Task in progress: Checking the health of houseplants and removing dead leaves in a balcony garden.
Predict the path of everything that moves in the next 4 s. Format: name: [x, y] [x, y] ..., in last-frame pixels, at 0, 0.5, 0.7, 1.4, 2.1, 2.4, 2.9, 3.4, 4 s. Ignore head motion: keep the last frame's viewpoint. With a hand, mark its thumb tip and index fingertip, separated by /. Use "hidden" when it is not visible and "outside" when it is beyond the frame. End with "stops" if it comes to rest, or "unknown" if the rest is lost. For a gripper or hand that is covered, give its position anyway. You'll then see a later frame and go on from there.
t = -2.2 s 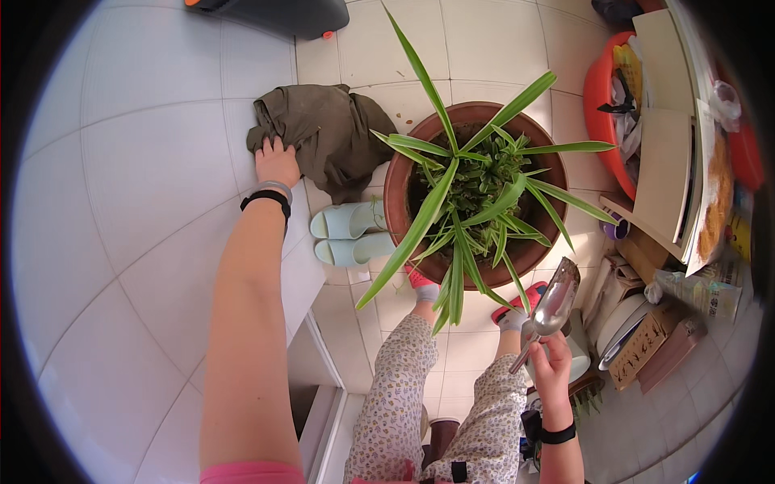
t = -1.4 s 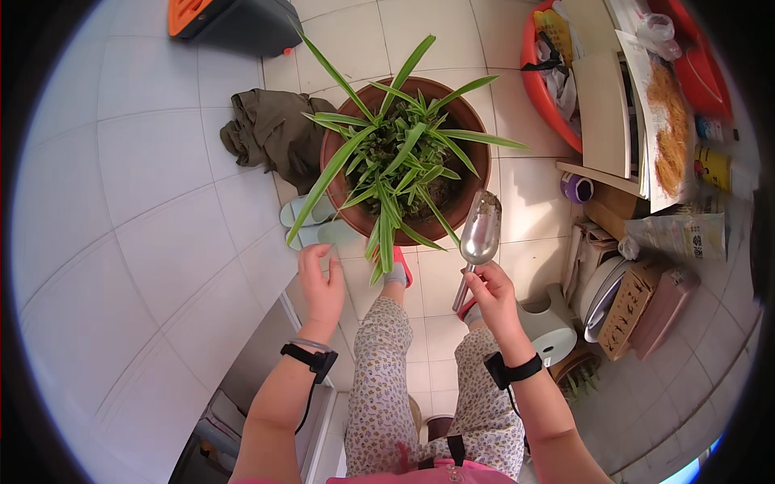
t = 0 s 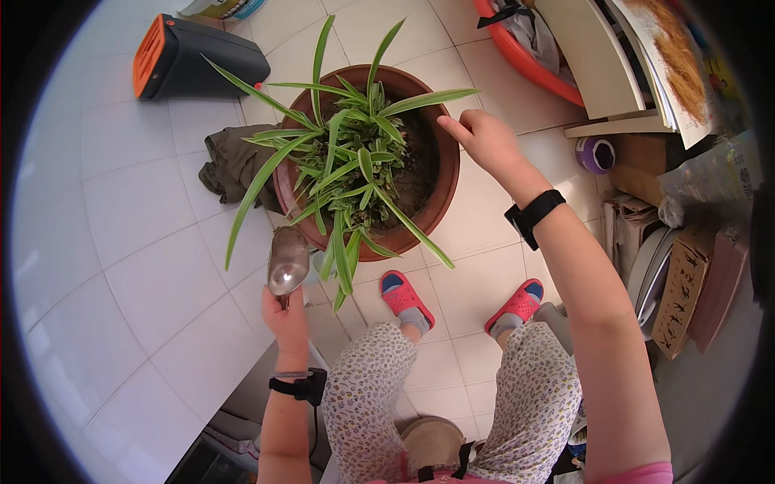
metal garden scoop: [287, 266] [274, 229] [263, 224] [252, 187] [303, 148] [310, 146] [320, 187] [293, 213] [355, 159]
spider plant in a brown pot: [367, 163] [367, 163] [367, 164] [379, 166] [439, 141] stops
left hand: [299, 285]/[288, 274] [294, 242]/[294, 249] [290, 232]/[300, 245] [278, 195]/[286, 190] [327, 160]/[336, 158] [325, 168]/[324, 174] [292, 210]/[285, 207] [256, 235]/[250, 232] [320, 164]/[316, 155]
right hand: [444, 118]/[466, 138] [427, 102]/[439, 111] [424, 99]/[436, 110] [463, 144]/[468, 156] [531, 105]/[541, 127] [539, 128]/[549, 130] [518, 144]/[520, 138] stops

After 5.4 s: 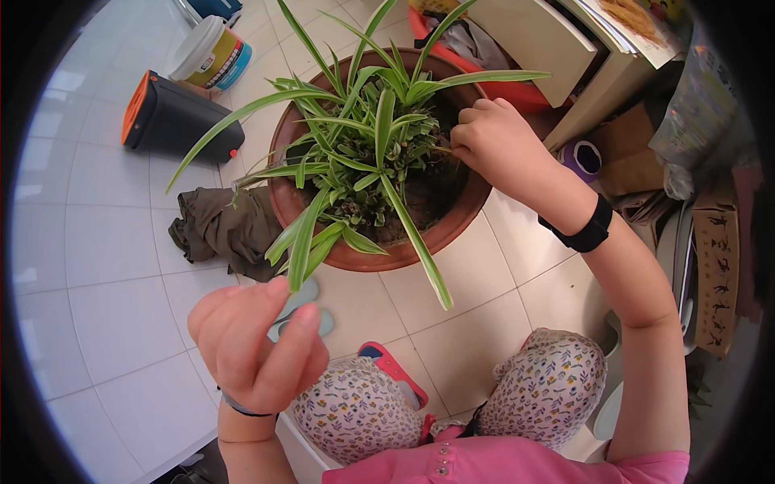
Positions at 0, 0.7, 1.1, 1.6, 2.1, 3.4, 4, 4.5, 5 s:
bunch of dead brown leaves: [441, 149] [424, 198] [419, 207] [423, 207] [430, 212] [416, 215] [420, 204] [417, 205] [331, 181]
left hand: [260, 313]/[284, 296] [415, 211]/[414, 203] [404, 221]/[406, 211] [409, 221]/[409, 213] [415, 221]/[418, 209] [400, 219]/[404, 212] [412, 215]/[415, 198] [403, 216]/[408, 201] [314, 189]/[318, 175]
right hand: [465, 148]/[469, 151] [442, 142]/[444, 136] [433, 137]/[434, 129] [431, 136]/[433, 127] [438, 193]/[445, 190] [422, 124]/[425, 119] [446, 203]/[445, 200] [435, 210]/[430, 206] [478, 169]/[476, 162]

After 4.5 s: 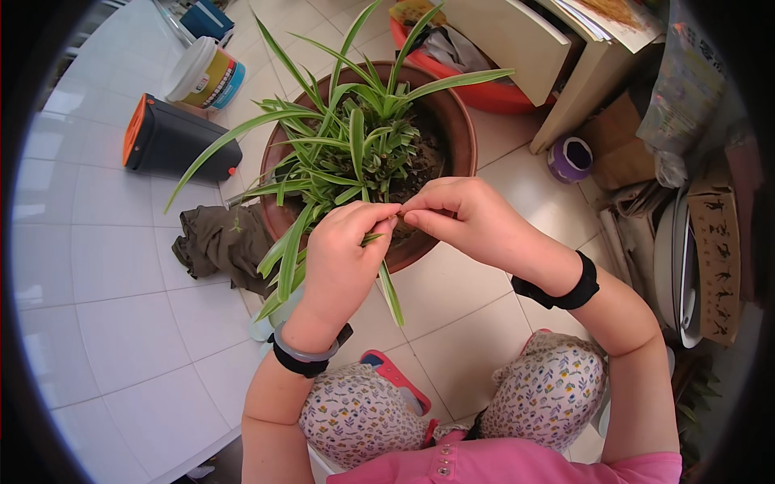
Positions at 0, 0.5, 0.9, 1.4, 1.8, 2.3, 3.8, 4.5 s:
bunch of dead brown leaves: [400, 214] [310, 196] [319, 211] [361, 249] [370, 268] hidden [343, 238] [347, 238]
left hand: [387, 226]/[391, 211] [296, 203]/[298, 190] [304, 209]/[307, 198] [349, 253]/[350, 244] [358, 273]/[362, 268] [340, 246]/[337, 239] [333, 241]/[330, 234] [336, 241]/[333, 234]
right hand: [417, 219]/[414, 215] [459, 175]/[458, 168] [396, 243]/[396, 237] [404, 203]/[380, 200] [410, 198]/[386, 199] [405, 189]/[404, 187] [407, 192]/[411, 194] [411, 189]/[412, 191]

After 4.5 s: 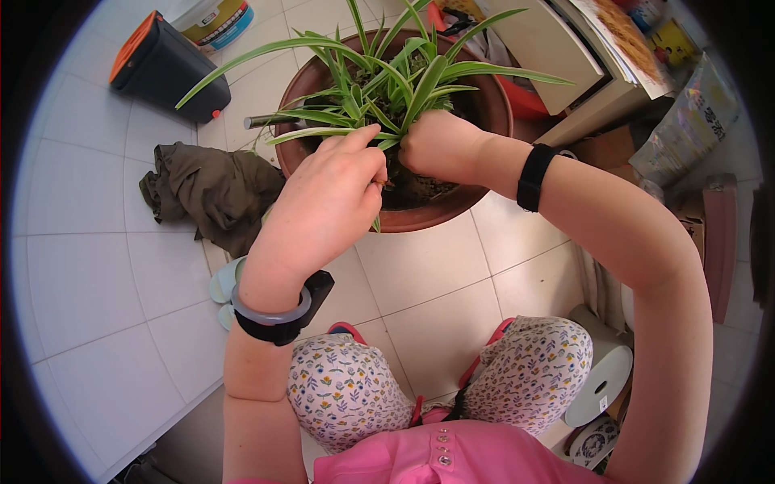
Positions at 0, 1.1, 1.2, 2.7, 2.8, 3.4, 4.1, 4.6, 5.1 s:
bunch of dead brown leaves: [386, 185] [415, 141] [415, 139] [327, 100] [328, 99] [422, 129] [422, 95] [430, 73] [457, 74]
left hand: [374, 186]/[370, 178] [415, 147]/[413, 132] [416, 145]/[412, 128] [324, 104]/[319, 70] [324, 103]/[322, 68] [413, 138]/[421, 114] [433, 98]/[432, 83] [420, 33]/[443, 43] [434, 18]/[438, 42]
right hand: [431, 158]/[432, 159] [442, 143]/[439, 136] [439, 139]/[435, 132] [408, 160]/[406, 160] [417, 167]/[414, 165] [465, 131]/[465, 131] [438, 129]/[433, 105] [443, 106]/[440, 81] [490, 88]/[491, 79]

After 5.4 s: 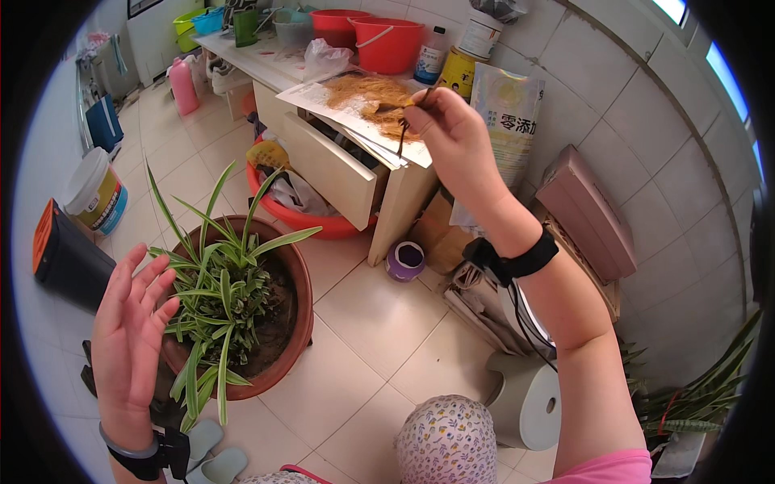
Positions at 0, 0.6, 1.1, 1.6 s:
bunch of dead brown leaves: [408, 115] [537, 62] hidden hidden
left hand: [120, 264]/[148, 247] [62, 292]/[70, 268] [62, 293]/[67, 274] [123, 352]/[121, 338]
right hand: [414, 113]/[419, 109] [528, 66]/[535, 65] [530, 67]/[536, 73] [425, 108]/[417, 87]

